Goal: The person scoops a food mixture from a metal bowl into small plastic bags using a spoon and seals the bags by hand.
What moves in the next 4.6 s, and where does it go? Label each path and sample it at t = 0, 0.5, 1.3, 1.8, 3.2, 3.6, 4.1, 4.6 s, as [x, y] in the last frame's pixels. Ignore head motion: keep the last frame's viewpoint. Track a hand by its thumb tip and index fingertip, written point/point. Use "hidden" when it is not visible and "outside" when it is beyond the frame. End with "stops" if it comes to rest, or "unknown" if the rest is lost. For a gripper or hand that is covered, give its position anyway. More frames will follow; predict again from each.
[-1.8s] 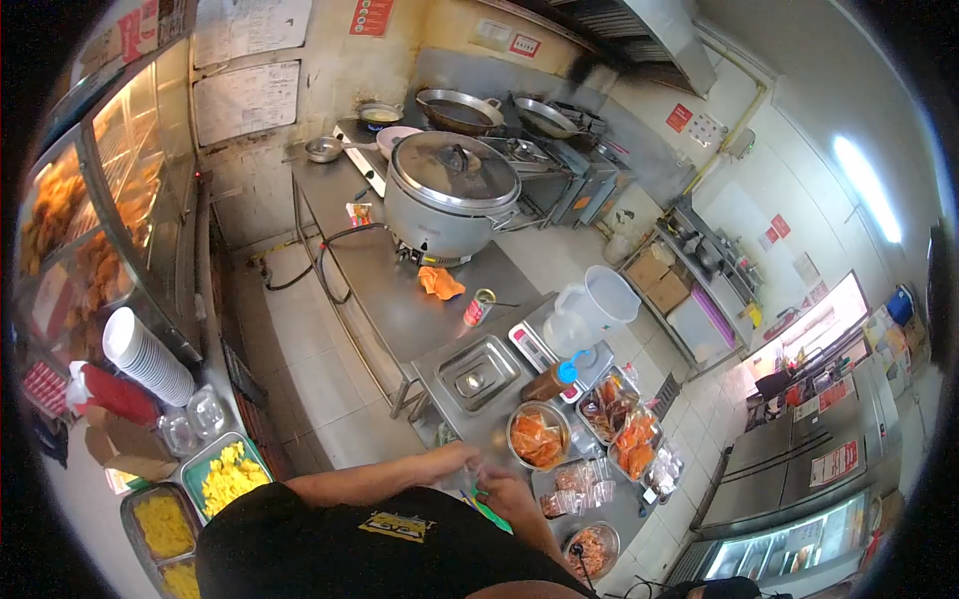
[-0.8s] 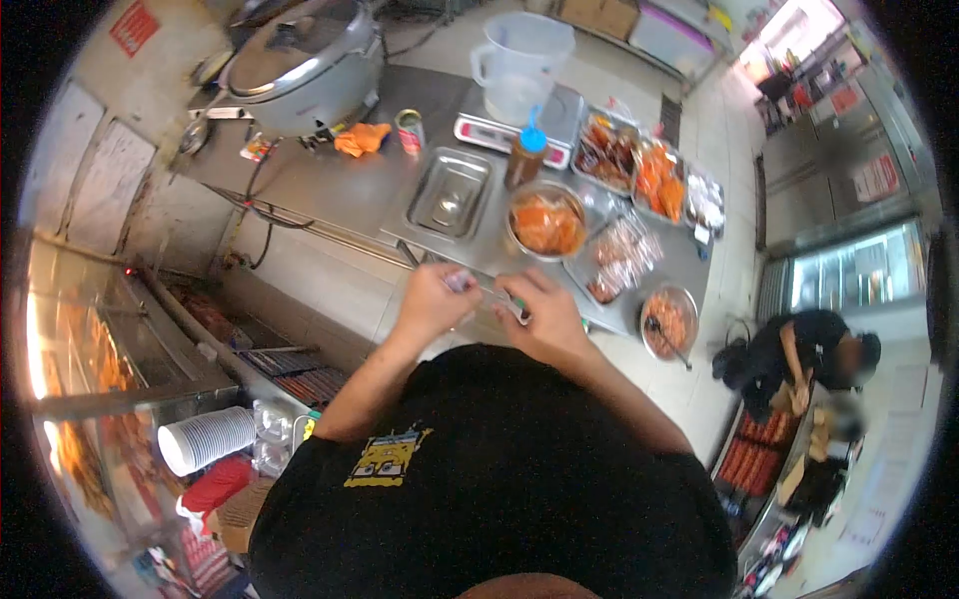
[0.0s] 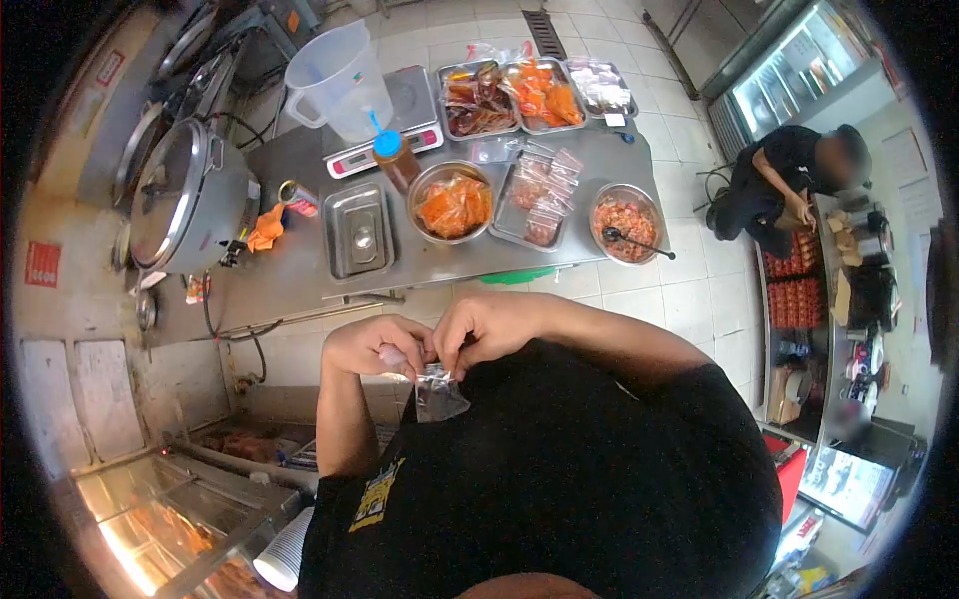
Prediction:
small clear zip bag: [437, 395] [508, 300] [598, 254] [597, 241] [606, 247] stops
bunch of empty zip bags: [393, 356] [477, 290] [580, 238] [582, 235] [590, 244] stops
long-handled dark spoon: [638, 244] [638, 244] [635, 242] [636, 219] [638, 235] [633, 234] [645, 245] [651, 240]
left hand: [411, 381]/[417, 373] [505, 290]/[507, 279] [602, 244]/[597, 242] [602, 233]/[596, 234] [608, 241]/[602, 238] stops
right hand: [465, 377]/[455, 378] [539, 306]/[538, 302] [651, 252]/[665, 238] [650, 216]/[649, 218] [659, 250]/[656, 250] [651, 246]/[650, 248] [658, 250]/[656, 253] [665, 241]/[665, 241]

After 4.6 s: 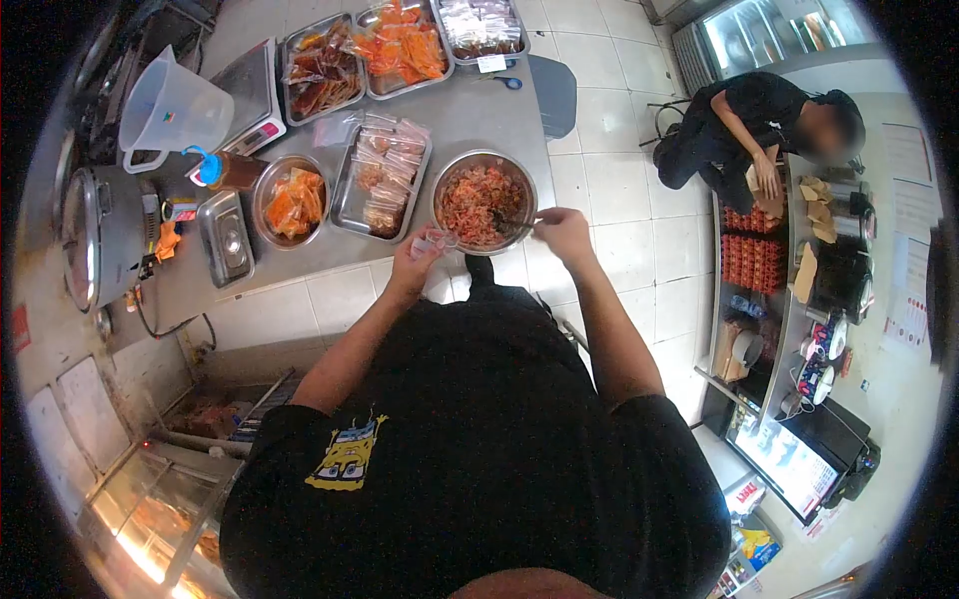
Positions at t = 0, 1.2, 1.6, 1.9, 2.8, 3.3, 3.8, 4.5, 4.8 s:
small clear zip bag: [441, 247] [442, 245] [438, 237] [445, 229] [468, 223] [479, 214] [485, 206] [476, 165] [484, 170]
bunch of empty zip bags: [421, 247] [420, 244] [416, 235] [425, 220] [443, 213] [450, 194] [440, 196] stops
long-handled dark spoon: [520, 223] [536, 220] [544, 214] [546, 208] [548, 207] [565, 195] [561, 201] [535, 230] [543, 234]
left hand: [443, 245]/[438, 228] [439, 241]/[436, 227] [435, 236]/[434, 226] [448, 228]/[450, 217] [466, 226]/[471, 214] [480, 203]/[478, 193] [470, 188]/[477, 181] [466, 176]/[461, 142] [477, 183]/[476, 148]
right hand: [536, 228]/[539, 225] [555, 216]/[556, 214] [568, 213]/[568, 210] [571, 204]/[571, 201] [579, 204]/[576, 200] [602, 189]/[601, 186] [595, 202]/[599, 199] [563, 283]/[567, 290] [575, 280]/[579, 293]

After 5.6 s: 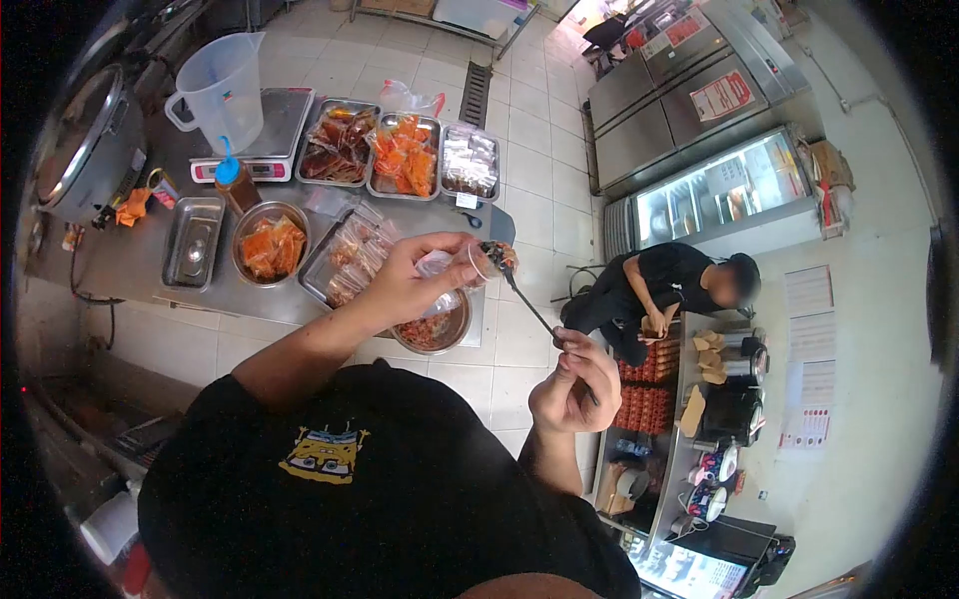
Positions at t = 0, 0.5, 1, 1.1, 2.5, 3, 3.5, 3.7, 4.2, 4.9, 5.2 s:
small clear zip bag: [477, 265] [483, 266] [483, 260] [483, 259] [447, 298] [446, 324] [423, 319] [437, 326] [455, 335] [439, 348] [438, 351]
bunch of empty zip bags: [435, 267] [432, 265] [433, 259] [433, 258] [408, 294] [414, 326] [388, 320] [395, 326] [414, 339] [403, 337] [405, 338]
long-handled dark spoon: [535, 311] [535, 311] [540, 306] [540, 305] [476, 323] stops
left hand: [472, 273]/[474, 243] [471, 275]/[475, 245] [473, 269]/[480, 242] [473, 269]/[480, 241] [436, 306]/[441, 281] [435, 335]/[453, 313] [414, 330]/[424, 311] [419, 332]/[430, 314] [440, 344]/[449, 328] [430, 352]/[435, 335] [431, 354]/[437, 332]
right hand: [570, 347]/[569, 357] [582, 358]/[580, 359] [592, 354]/[592, 356] [589, 354]/[592, 356] [478, 318]/[466, 309] [468, 331]/[459, 328] [473, 327]/[470, 322] [450, 337]/[443, 333] [475, 341]/[467, 339] [462, 346]/[444, 346] [458, 349]/[442, 347]

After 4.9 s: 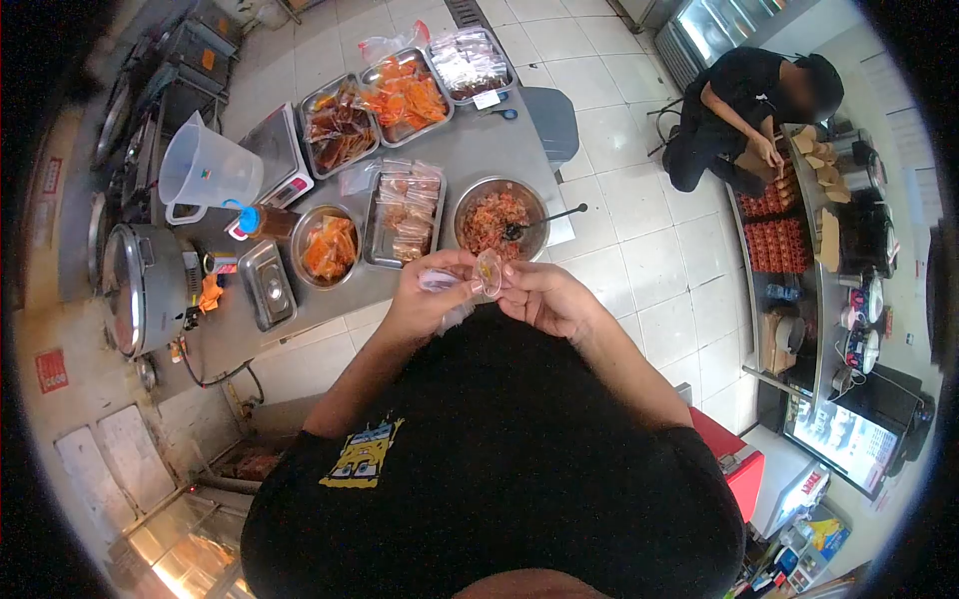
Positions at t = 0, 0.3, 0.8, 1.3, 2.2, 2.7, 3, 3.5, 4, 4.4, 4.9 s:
small clear zip bag: [487, 276] [484, 280] [500, 281] [496, 274] [449, 263] [466, 242] [499, 261] [461, 296] [387, 222] [381, 219] hidden
bunch of empty zip bags: [441, 283] [442, 283] [449, 286] [458, 259] [394, 265] [394, 246] [429, 256] [419, 299] [329, 357] [309, 396] [322, 346]
left hand: [475, 286]/[476, 263] [477, 288]/[476, 260] [485, 281]/[481, 266] [479, 262]/[474, 255] [426, 260]/[420, 243] [437, 235]/[435, 224] [479, 252]/[476, 241] [448, 289]/[447, 281] [327, 349]/[332, 318] [295, 392]/[302, 348] [324, 339]/[332, 275]
right hand: [510, 263]/[495, 269] [502, 270]/[489, 273] [512, 281]/[515, 279] [508, 274]/[506, 253] [449, 269]/[450, 259] [493, 235]/[492, 227] [535, 253]/[536, 244] [475, 292]/[472, 286] [383, 239]/[384, 236] [374, 228]/[380, 203] [327, 322]/[322, 309]

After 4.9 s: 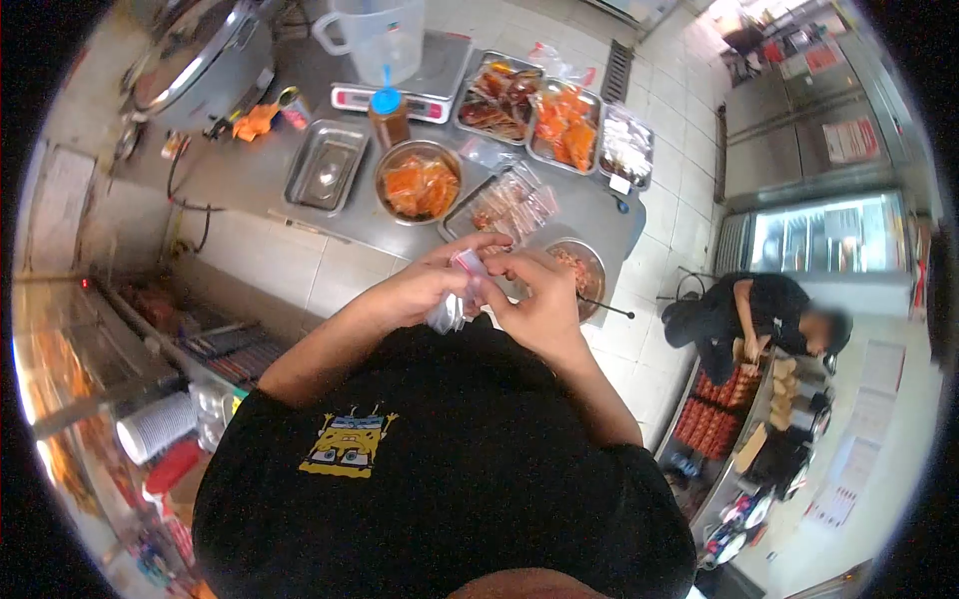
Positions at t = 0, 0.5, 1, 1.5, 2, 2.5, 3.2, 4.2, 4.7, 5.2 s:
bunch of empty zip bags: [457, 292] [567, 306] [568, 336] [533, 347] [561, 320] [568, 324] [574, 314] [518, 302] [531, 296] [523, 280]
small clear zip bag: hidden [607, 303] [596, 334] [553, 331] [610, 313] [589, 311] [589, 305] [535, 338] [543, 320] [537, 295]
left hand: [473, 289]/[508, 240] [579, 319]/[607, 301] [587, 361]/[579, 352] [540, 356]/[537, 344] [574, 322]/[570, 311] [583, 292]/[584, 295] [586, 311]/[579, 305] [532, 331]/[526, 323] [553, 309]/[548, 312] [544, 282]/[539, 287]
right hand: [489, 278]/[497, 265] [638, 318]/[641, 316] [579, 359]/[581, 363] [554, 354]/[556, 351] [603, 337]/[611, 338] [599, 317]/[595, 317] [579, 320]/[580, 317] [557, 347]/[559, 344] [583, 317]/[610, 294] [621, 302]/[621, 301]

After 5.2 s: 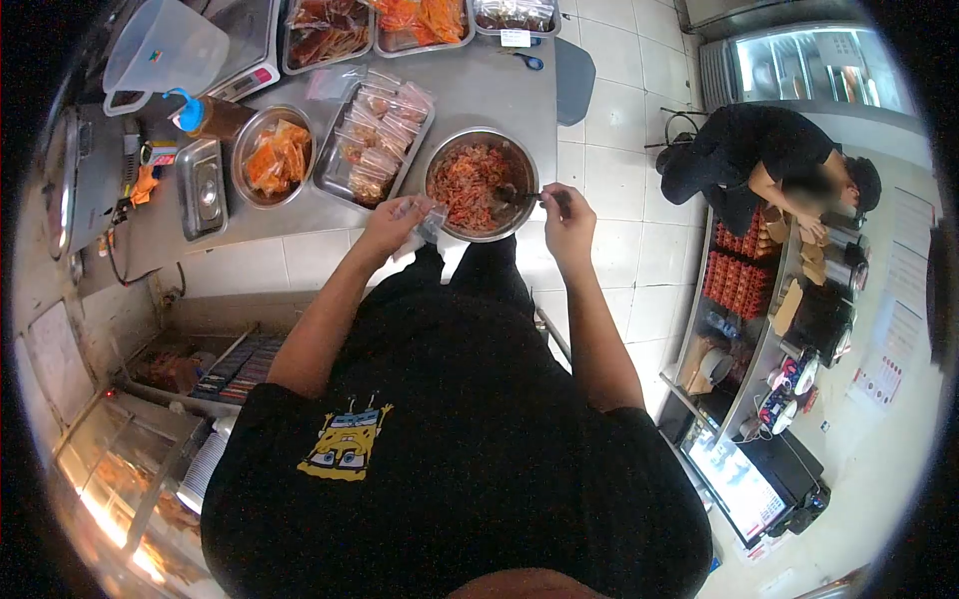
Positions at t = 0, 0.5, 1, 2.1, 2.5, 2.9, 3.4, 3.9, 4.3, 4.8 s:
bunch of empty zip bags: [405, 214] [412, 223] [396, 236] [434, 184] [460, 166] [465, 161] [449, 167] [428, 158] [421, 155] [408, 150]
small clear zip bag: [430, 223] [434, 229] [417, 251] [464, 202] [486, 186] [494, 185] [496, 177] [481, 157] [470, 156] [456, 148]
long-handled dark spoon: [530, 196] [514, 227] [535, 224] [552, 194] [571, 193] [579, 175] [564, 197] [549, 197] [532, 204] [576, 169]
left hand: [429, 207]/[433, 210] [433, 215]/[439, 218] [420, 242]/[419, 245] [460, 199]/[462, 184] [488, 178]/[492, 167] [505, 172]/[507, 164] [487, 176]/[500, 156] [466, 161]/[481, 134] [459, 164]/[470, 126] [451, 158]/[457, 125]
right hand: [549, 193]/[549, 191] [536, 224]/[535, 224] [556, 226]/[557, 226] [586, 194]/[587, 191] [611, 184]/[612, 184] [606, 168]/[612, 166] [598, 207]/[607, 206] [597, 229]/[609, 238] [575, 230]/[591, 241] [644, 189]/[647, 185]

